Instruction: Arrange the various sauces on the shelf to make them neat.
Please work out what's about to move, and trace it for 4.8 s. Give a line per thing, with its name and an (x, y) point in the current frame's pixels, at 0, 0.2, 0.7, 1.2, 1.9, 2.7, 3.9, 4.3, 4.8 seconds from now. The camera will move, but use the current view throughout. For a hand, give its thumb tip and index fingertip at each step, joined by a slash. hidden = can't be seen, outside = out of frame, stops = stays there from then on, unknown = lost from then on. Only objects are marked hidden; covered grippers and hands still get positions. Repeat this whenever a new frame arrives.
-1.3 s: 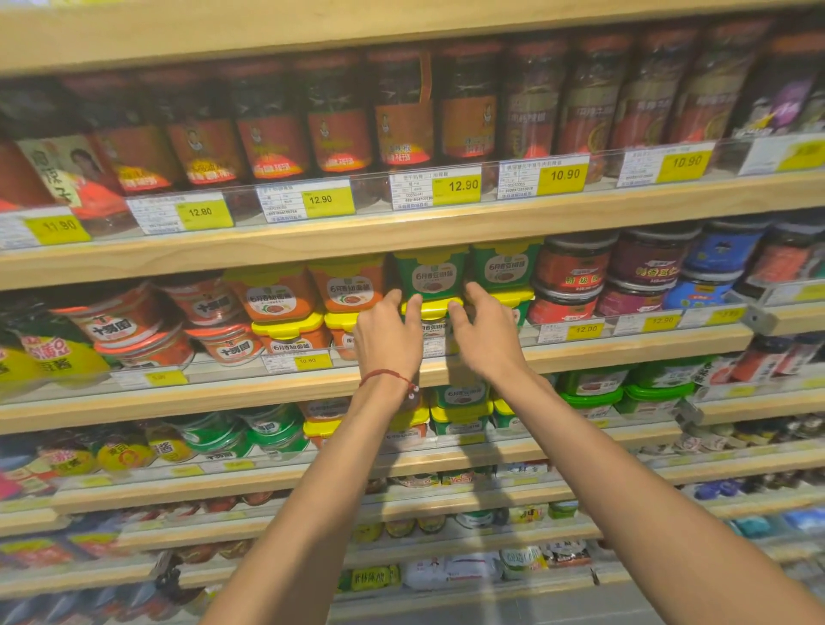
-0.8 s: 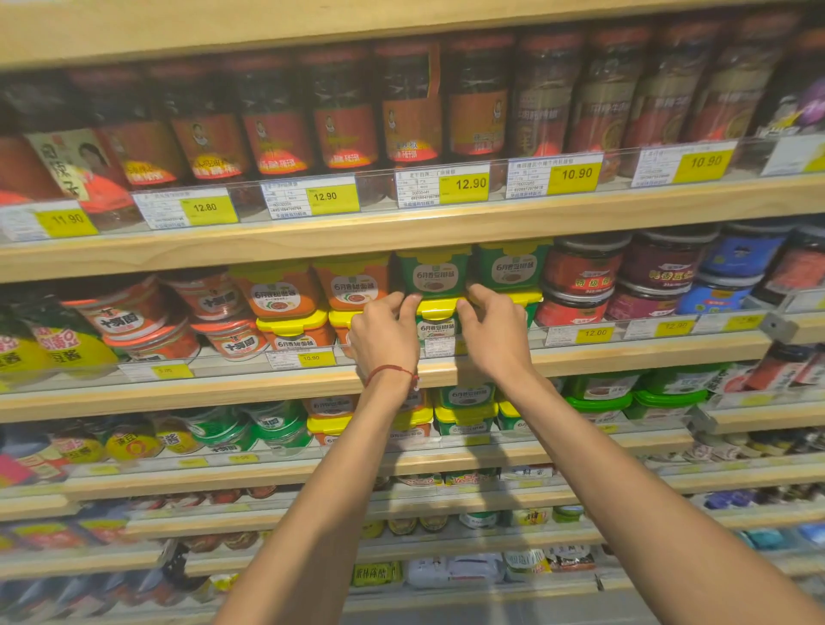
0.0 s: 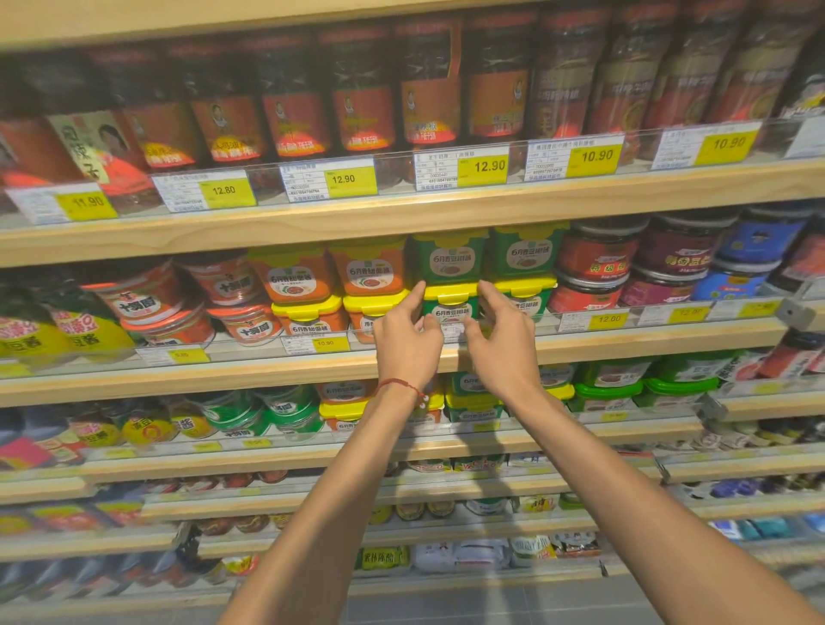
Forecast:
left hand: (424, 318)/(418, 283) (429, 323)/(420, 283) (356, 326)/(340, 299) (355, 305)/(342, 288) (352, 281)/(342, 282) (352, 278)/(353, 282) (279, 318)/(261, 298) (278, 297)/(269, 293) (278, 291)/(276, 297)
right hand: (466, 319)/(484, 279) (465, 320)/(484, 278) (402, 320)/(415, 287) (393, 309)/(410, 277) (395, 299)/(412, 278) (403, 303)/(415, 280) (347, 336)/(348, 310) (314, 303)/(336, 294) (308, 291)/(334, 286)

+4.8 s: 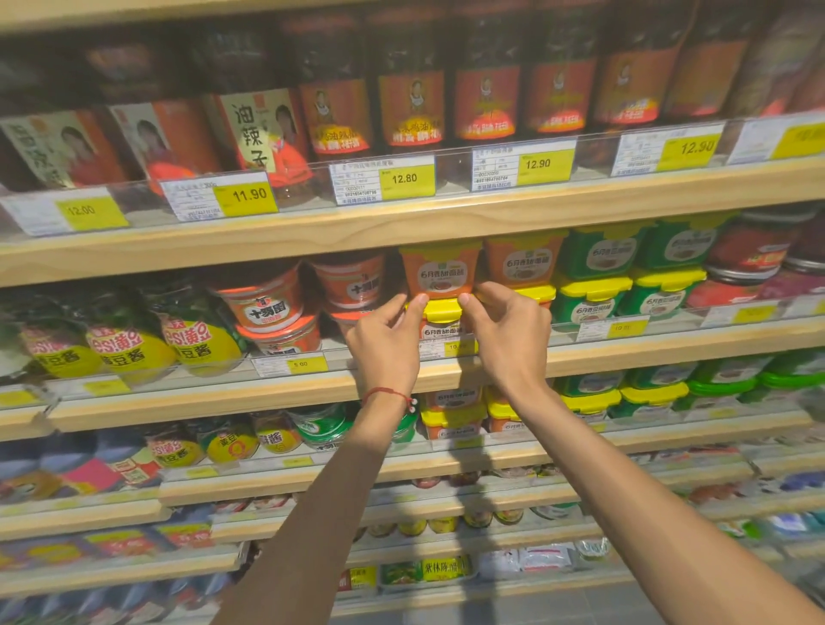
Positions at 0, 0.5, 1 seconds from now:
left hand: (424, 291)/(406, 298) (439, 316)/(401, 295) (440, 312)/(412, 295)
right hand: (459, 291)/(475, 284) (475, 326)/(486, 291) (467, 328)/(483, 293)

